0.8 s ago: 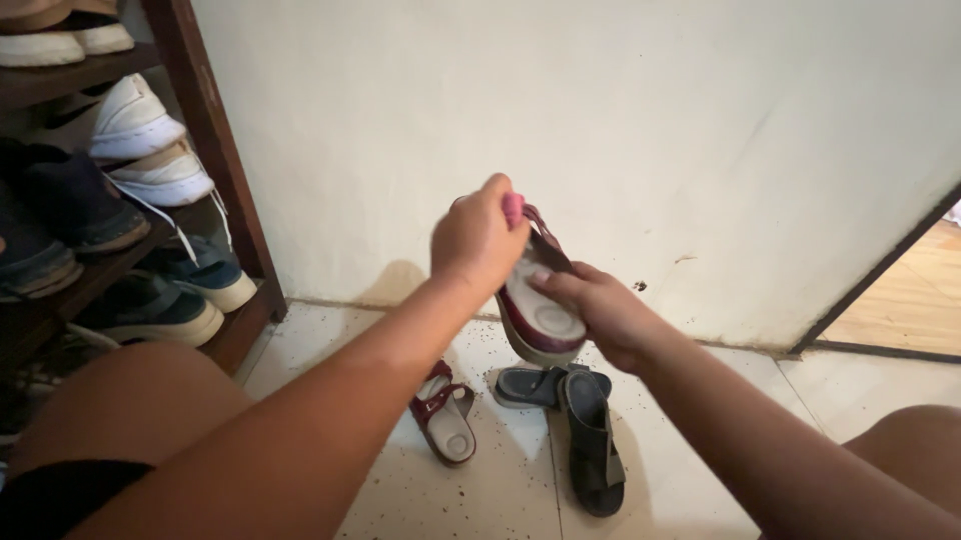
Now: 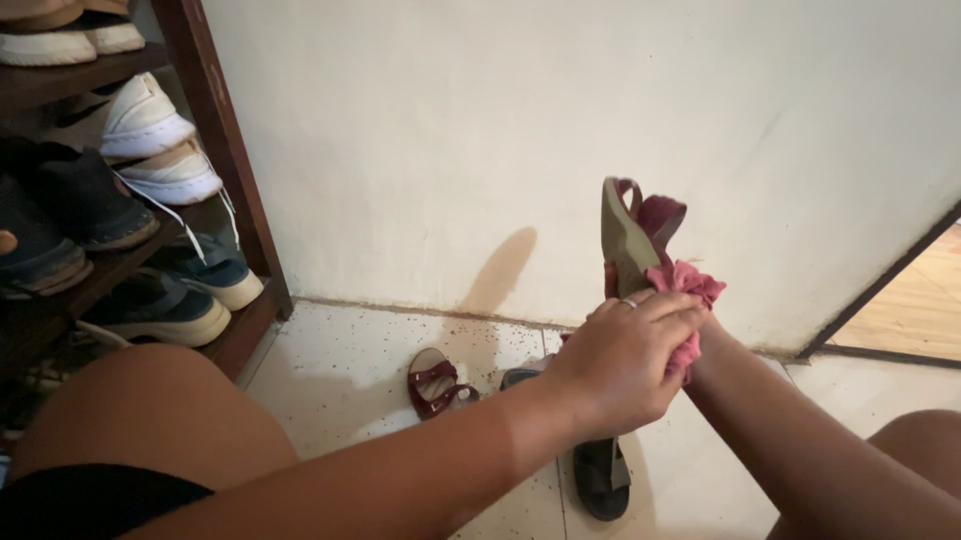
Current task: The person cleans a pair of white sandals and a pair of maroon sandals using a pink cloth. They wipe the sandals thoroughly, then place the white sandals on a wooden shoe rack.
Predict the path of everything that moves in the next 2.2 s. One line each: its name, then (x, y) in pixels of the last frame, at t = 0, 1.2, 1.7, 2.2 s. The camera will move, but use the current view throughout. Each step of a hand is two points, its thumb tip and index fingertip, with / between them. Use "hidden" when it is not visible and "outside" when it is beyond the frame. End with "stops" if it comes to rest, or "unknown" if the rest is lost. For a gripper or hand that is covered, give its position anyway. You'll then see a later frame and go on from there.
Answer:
maroon sandal: (637, 258) (545, 304) (573, 298) (564, 313)
pink cloth: (685, 300) (406, 322) (515, 229) (452, 374)
left hand: (680, 340)/(690, 312) (488, 221)/(488, 229) (515, 243)/(520, 219) (524, 226)/(499, 228)
right hand: (664, 271)/(638, 263) (582, 295)/(557, 278) (596, 284)/(575, 264) (583, 294)/(561, 271)

